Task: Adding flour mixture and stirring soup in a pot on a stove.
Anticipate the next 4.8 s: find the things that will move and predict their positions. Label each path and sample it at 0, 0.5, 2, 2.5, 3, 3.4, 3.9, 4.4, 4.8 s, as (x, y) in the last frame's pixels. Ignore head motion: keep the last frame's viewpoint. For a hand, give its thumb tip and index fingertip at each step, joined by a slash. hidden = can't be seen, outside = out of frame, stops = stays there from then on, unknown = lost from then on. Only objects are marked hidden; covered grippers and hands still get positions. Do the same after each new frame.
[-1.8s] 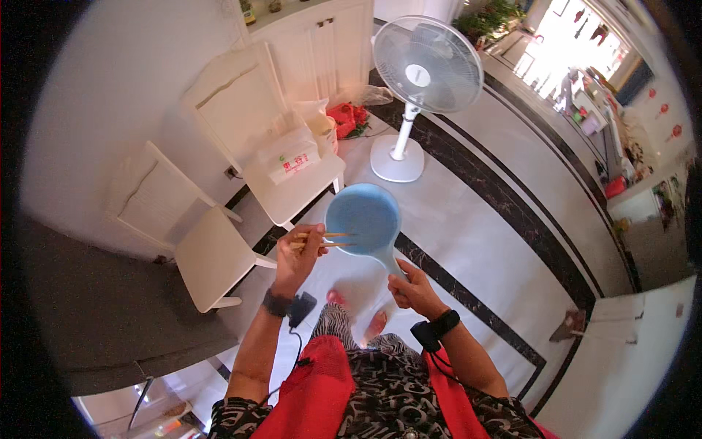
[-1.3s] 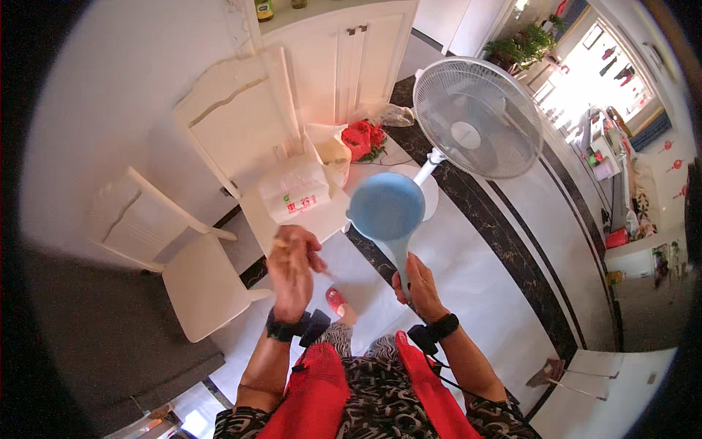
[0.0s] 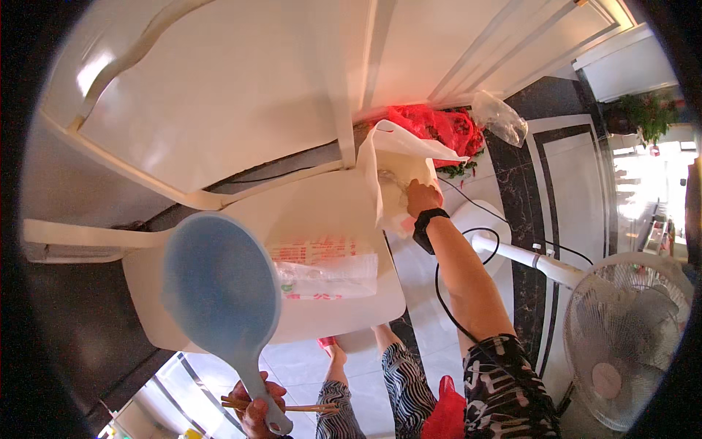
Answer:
light blue plastic water scoop: (222, 291) (239, 265) (310, 246) (311, 246) (306, 228) (304, 232) (307, 230) (318, 231) (324, 232)
pair of wooden chopsticks: (283, 407) (297, 399) (305, 391) (304, 389) (314, 388) (317, 383) (319, 385) (318, 387) (324, 390)
flour-coated metal spoon: (395, 183) (404, 171) (432, 251) (358, 257) (435, 214) (409, 205) (409, 208) (443, 223) (410, 233)
left hand: (260, 397)/(258, 368) (264, 381)/(259, 354) (310, 344)/(320, 335) (318, 345)/(327, 346) (312, 337)/(324, 332) (310, 340)/(315, 316) (312, 340)/(320, 321) (323, 337)/(331, 327) (330, 340)/(338, 329)
right hand: (414, 197)/(416, 193) (410, 193)/(415, 187) (470, 303)/(455, 278) (399, 314)/(403, 284) (450, 267)/(463, 242) (420, 225)/(425, 215) (422, 225)/(422, 216) (470, 290)/(466, 258) (442, 301)/(449, 268)

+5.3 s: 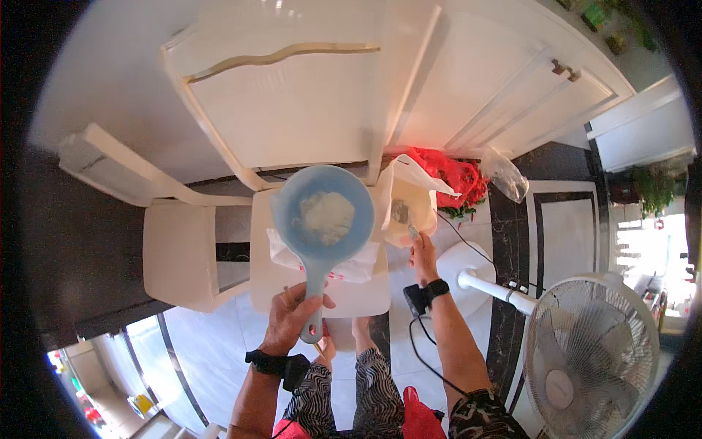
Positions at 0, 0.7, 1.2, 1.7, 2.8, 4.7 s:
light blue plastic water scoop: (322, 218) (188, 345) outside (146, 438) (121, 428) (83, 389)
pair of wooden chopsticks: (315, 345) (234, 409) outside outside (130, 438) hidden
left hand: (318, 298)/(326, 294) (226, 409)/(250, 392) outside outside outside/(131, 438) unknown
right hand: (413, 234)/(414, 230) (249, 417)/(247, 403) outside outside/(156, 438) (115, 421)/(119, 422) (79, 383)/(81, 384)

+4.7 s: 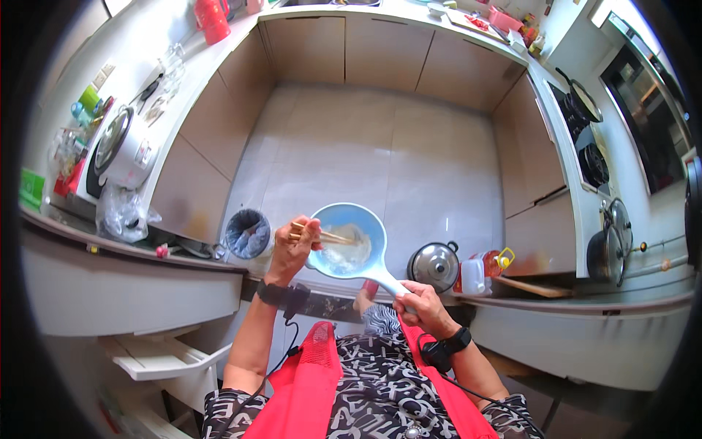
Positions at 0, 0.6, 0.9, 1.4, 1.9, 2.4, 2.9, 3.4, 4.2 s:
light blue plastic water scoop: (350, 243) (384, 127) (401, 90) (445, 72) (485, 71) (510, 68) (520, 67) (527, 71) (530, 73)
pair of wooden chopsticks: (324, 235) (366, 117) (385, 77) (440, 57) (485, 61) (512, 56) (517, 55) (520, 56) (522, 59)
left hand: (310, 222)/(313, 230) (358, 104)/(359, 113) (381, 68)/(381, 75) (438, 50)/(438, 56) (486, 58)/(485, 60) (514, 54)/(512, 56) (518, 49)/(516, 54) (520, 51)/(517, 54) (522, 55)/(519, 58)
right hand: (400, 298)/(388, 292) (428, 165)/(417, 165) (435, 121)/(425, 123) (468, 98)/(460, 99) (502, 92)/(496, 93) (517, 81)/(513, 82) (527, 78)/(522, 80) (532, 82)/(529, 84) (535, 84)/(531, 85)

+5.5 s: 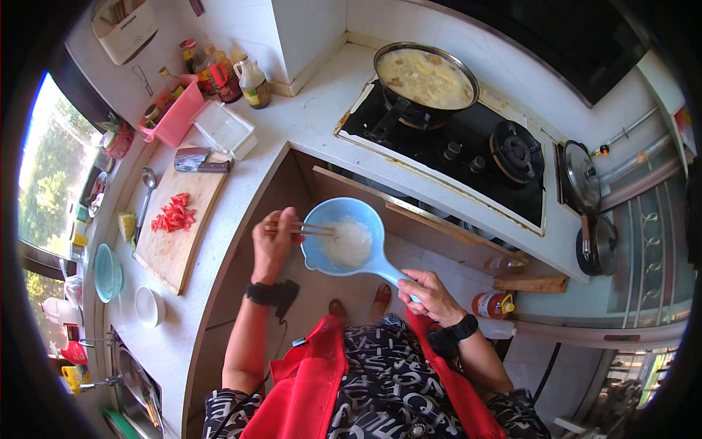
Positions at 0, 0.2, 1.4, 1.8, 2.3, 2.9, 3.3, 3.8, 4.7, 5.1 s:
light blue plastic water scoop: (346, 238) (353, 236) (371, 239) (372, 236) (376, 236) (378, 239) (385, 243) (386, 234) (392, 226) (386, 229)
pair of wooden chopsticks: (303, 229) (317, 242) (375, 256) (368, 249) (373, 246) (354, 223) (332, 230) (364, 239) (356, 248) (331, 221)
left hand: (291, 210)/(296, 223) (303, 217)/(308, 231) (377, 258)/(377, 260) (374, 253)/(374, 253) (377, 249)/(377, 248) (346, 214)/(348, 219) (326, 212)/(327, 224) (359, 244)/(360, 244) (353, 246)/(353, 249) (322, 217)/(327, 222)
right hand: (402, 283)/(396, 287) (403, 282)/(399, 287) (431, 270)/(426, 276) (428, 272)/(426, 280) (429, 274)/(427, 282) (433, 274)/(431, 284) (448, 263)/(439, 264) (446, 265)/(438, 262) (446, 265)/(442, 268) (443, 267)/(437, 269)

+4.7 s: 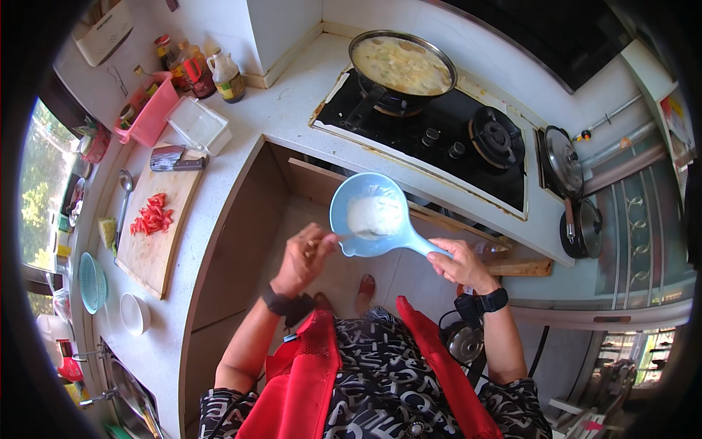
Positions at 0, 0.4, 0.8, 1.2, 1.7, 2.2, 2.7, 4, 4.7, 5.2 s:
light blue plastic water scoop: (372, 216) (366, 219) (357, 217) (356, 215) (352, 221) (356, 213) (350, 210) (354, 211) (369, 209) (428, 163)
pair of wooden chopsticks: (336, 240) (310, 214) (327, 216) (308, 210) (288, 198) (299, 221) (302, 190) (315, 205) (345, 222) (365, 158)
left hand: (333, 238)/(333, 242) (299, 210)/(305, 215) (312, 210)/(318, 212) (289, 190)/(298, 201) (273, 182)/(282, 193) (286, 201)/(292, 212) (287, 180)/(297, 186) (301, 191)/(309, 197) (335, 206)/(339, 216) (358, 146)/(363, 154)
right hand: (430, 254)/(426, 256) (426, 256)/(420, 258) (414, 254)/(405, 253) (415, 252)/(408, 254) (413, 254)/(405, 254) (411, 248)/(407, 252) (414, 250)/(403, 248) (409, 255)/(402, 239) (416, 259)/(413, 240) (484, 228)/(475, 209)

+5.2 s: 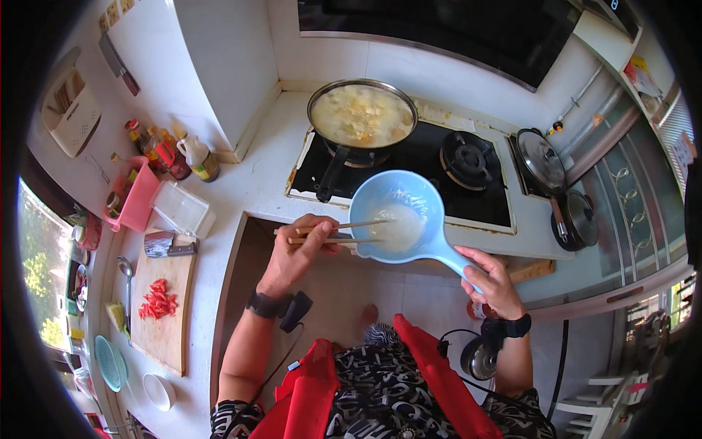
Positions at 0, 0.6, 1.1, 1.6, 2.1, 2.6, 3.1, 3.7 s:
light blue plastic water scoop: (400, 219) (431, 133) (454, 138) (446, 139) (442, 131) (450, 137) (443, 134) (440, 126)
pair of wooden chopsticks: (338, 233) (311, 113) (361, 120) (341, 93) (326, 113) (341, 112) (329, 100) (347, 118)
left hand: (328, 224)/(336, 228) (276, 97)/(287, 105) (362, 121)/(365, 118) (342, 90)/(342, 90) (328, 98)/(326, 110) (332, 92)/(336, 107) (326, 87)/(325, 97) (349, 101)/(348, 114)
right hand: (466, 269)/(455, 251) (476, 185)/(466, 175) (482, 192)/(480, 187) (470, 193)/(468, 189) (469, 186)/(468, 179) (475, 193)/(475, 186) (462, 193)/(468, 182) (462, 186)/(472, 168)

